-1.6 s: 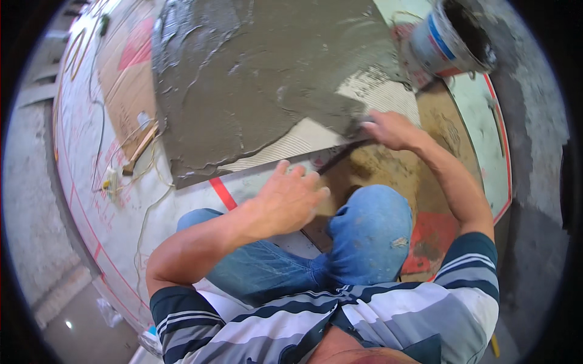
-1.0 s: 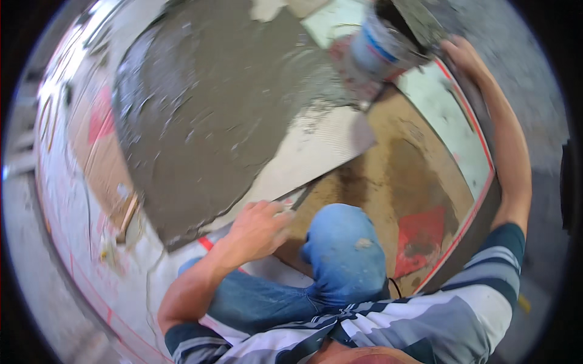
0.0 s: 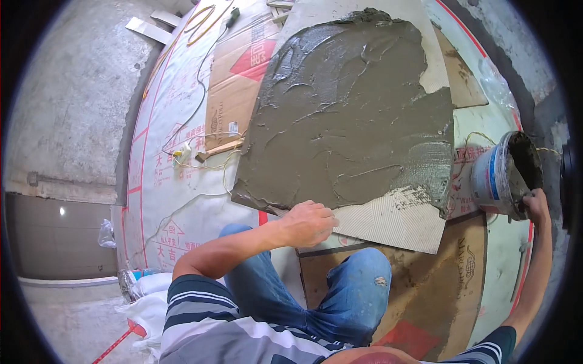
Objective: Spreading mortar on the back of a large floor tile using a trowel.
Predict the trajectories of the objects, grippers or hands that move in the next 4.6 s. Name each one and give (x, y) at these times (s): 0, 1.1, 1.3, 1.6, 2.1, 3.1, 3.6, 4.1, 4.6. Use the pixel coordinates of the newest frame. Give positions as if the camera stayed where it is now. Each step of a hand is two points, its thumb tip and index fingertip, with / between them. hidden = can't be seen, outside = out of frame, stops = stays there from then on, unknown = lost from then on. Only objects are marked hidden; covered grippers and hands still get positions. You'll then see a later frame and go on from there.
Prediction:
steel trowel with wooden handle: (528, 177) (463, 234) (424, 223) (395, 220) (429, 224) (341, 231) (291, 218) (311, 202) (422, 233)
left hand: (328, 230)/(335, 223) (329, 258)/(338, 253) (323, 265)/(330, 260) (313, 272)/(326, 268) (314, 274)/(326, 271) (307, 292)/(311, 288) (291, 297)/(293, 291) (293, 292)/(303, 290) (309, 282)/(319, 280)
right hand: (527, 199)/(529, 198) (465, 276)/(468, 268) (423, 264)/(431, 256) (403, 252)/(413, 251) (431, 249)/(426, 258) (356, 264)/(365, 260) (312, 242)/(325, 236) (321, 230)/(334, 226) (413, 258)/(416, 259)

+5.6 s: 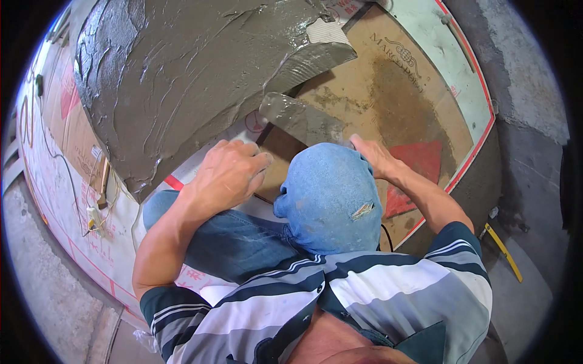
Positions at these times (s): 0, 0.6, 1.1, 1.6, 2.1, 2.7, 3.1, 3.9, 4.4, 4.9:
steel trowel with wooden handle: (312, 124) (365, 99) (351, 52) (294, 33) outside (137, 76) (132, 99) hidden (63, 39) hidden
left hand: (259, 173)/(264, 162) (263, 174)/(266, 167) (263, 173)/(267, 163) (259, 174)/(260, 167) (240, 199)/(238, 192) (216, 227)/(217, 217) (202, 238)/(204, 225) (170, 342)/(158, 330) (116, 350)/(109, 338) (90, 322)/(91, 313)
right hand: (343, 148)/(351, 142) (383, 134)/(392, 130) (377, 70)/(382, 79) (313, 48)/(322, 60) outside (155, 63)/(167, 49) (147, 87)/(154, 80) unknown

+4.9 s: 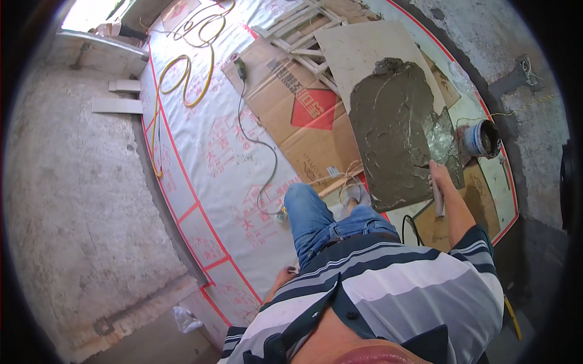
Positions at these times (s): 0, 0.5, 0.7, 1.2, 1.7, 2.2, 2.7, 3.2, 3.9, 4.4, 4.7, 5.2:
steel trowel with wooden handle: (425, 150) (427, 154) (416, 154) (390, 96) (391, 66) (397, 73) (377, 82) (388, 71) (397, 57) (396, 57) (414, 82) (394, 44)
left hand: (293, 271)/(292, 266) (234, 155)/(236, 154) (241, 87)/(244, 88) (274, 49)/(277, 51) (316, 39)/(316, 34) (332, 28)/(329, 23) (335, 25)/(329, 23) (333, 25)/(331, 26) stops
right hand: (432, 161)/(430, 171) (429, 165)/(424, 175) (413, 167)/(407, 177) (381, 101)/(380, 107) (386, 74)/(390, 80) (391, 76)/(388, 81) (368, 84)/(365, 90) (382, 78)/(387, 85) (398, 64)/(392, 68) (395, 62)/(400, 69) (415, 84)/(413, 92) (395, 51)/(395, 58)

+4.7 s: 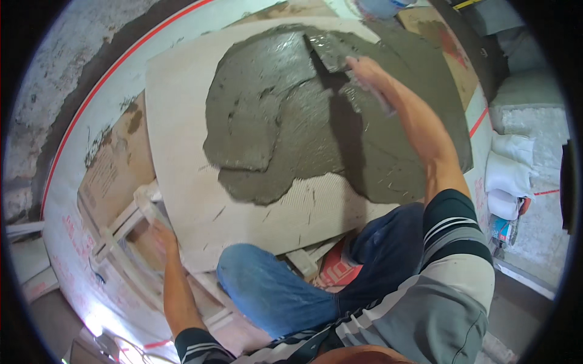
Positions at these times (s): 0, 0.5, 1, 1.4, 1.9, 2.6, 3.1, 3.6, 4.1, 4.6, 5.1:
steel trowel with wooden handle: (328, 56) (223, 75) (372, 60) (255, 86) (230, 79) (188, 77) (189, 56) (198, 41) (203, 114) (144, 104) (180, 88)
left hand: (157, 218)/(153, 221) (153, 219)/(151, 222) (152, 219)/(150, 221) (156, 220)/(153, 223) (158, 219)/(155, 222) (159, 219)/(158, 224) (160, 219)/(160, 225) (163, 220)/(162, 226) (160, 218)/(160, 224) (162, 218)/(164, 225) (160, 218)/(160, 223)
right hand: (343, 58)/(351, 68) (246, 76)/(257, 81) (381, 69)/(383, 82) (278, 89)/(285, 104) (258, 81)/(269, 70) (207, 76)/(219, 88) (204, 46)/(223, 49) (208, 37)/(220, 44) (220, 102)/(235, 95) (160, 99)/(175, 99) (195, 86)/(210, 78)

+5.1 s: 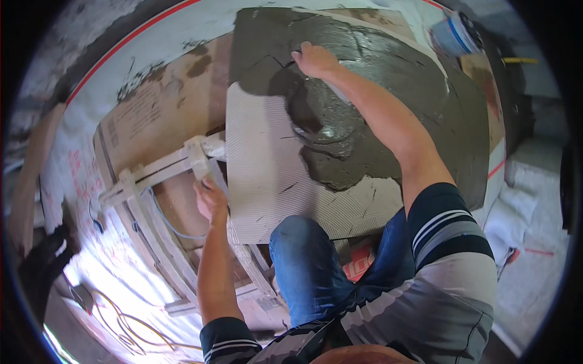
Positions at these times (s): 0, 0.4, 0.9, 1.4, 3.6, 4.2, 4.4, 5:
steel trowel with wooden handle: (276, 50) (380, 67) (449, 107) (431, 79) (363, 50) (429, 73) (407, 75) (389, 44)
left hand: (206, 176)/(200, 181) (200, 178)/(191, 183) (188, 179)/(180, 183) (189, 179)/(180, 184) (198, 180)/(192, 182) (190, 179)/(181, 183) stops
right hand: (295, 55)/(308, 53) (394, 82)/(394, 90) (455, 112)/(449, 120) (440, 90)/(443, 91) (377, 60)/(381, 65) (434, 84)/(436, 89) (425, 92)/(421, 98) (417, 59)/(417, 59)

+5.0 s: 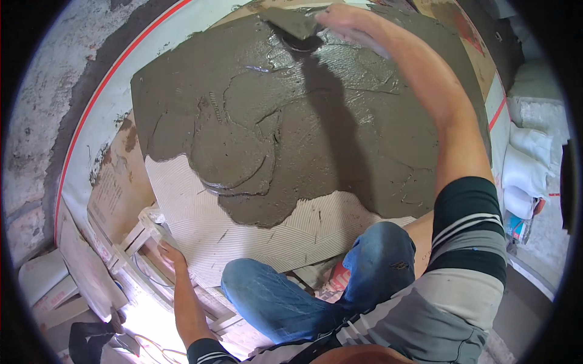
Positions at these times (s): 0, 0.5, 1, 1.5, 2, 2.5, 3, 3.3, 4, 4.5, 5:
steel trowel with wooden handle: (294, 23) (353, 14) (336, 35) (349, 21) (381, 49) (265, 217) (228, 123) (261, 233) (282, 230) (198, 162) (211, 210)
left hand: (162, 240)/(160, 243) (162, 242)/(159, 244) (161, 241)/(158, 242) (159, 241)/(157, 243) (167, 249)/(159, 241) (162, 232)/(161, 234) (162, 231)/(163, 234) stops
right hand: (336, 22)/(339, 22) (360, 17)/(364, 22) (353, 43)/(362, 48) (371, 25)/(378, 40) (402, 59)/(399, 70) (300, 206)/(307, 201) (241, 111)/(251, 109) (289, 225)/(296, 214) (322, 226)/(325, 214) (228, 148)/(229, 128) (233, 195)/(243, 176)

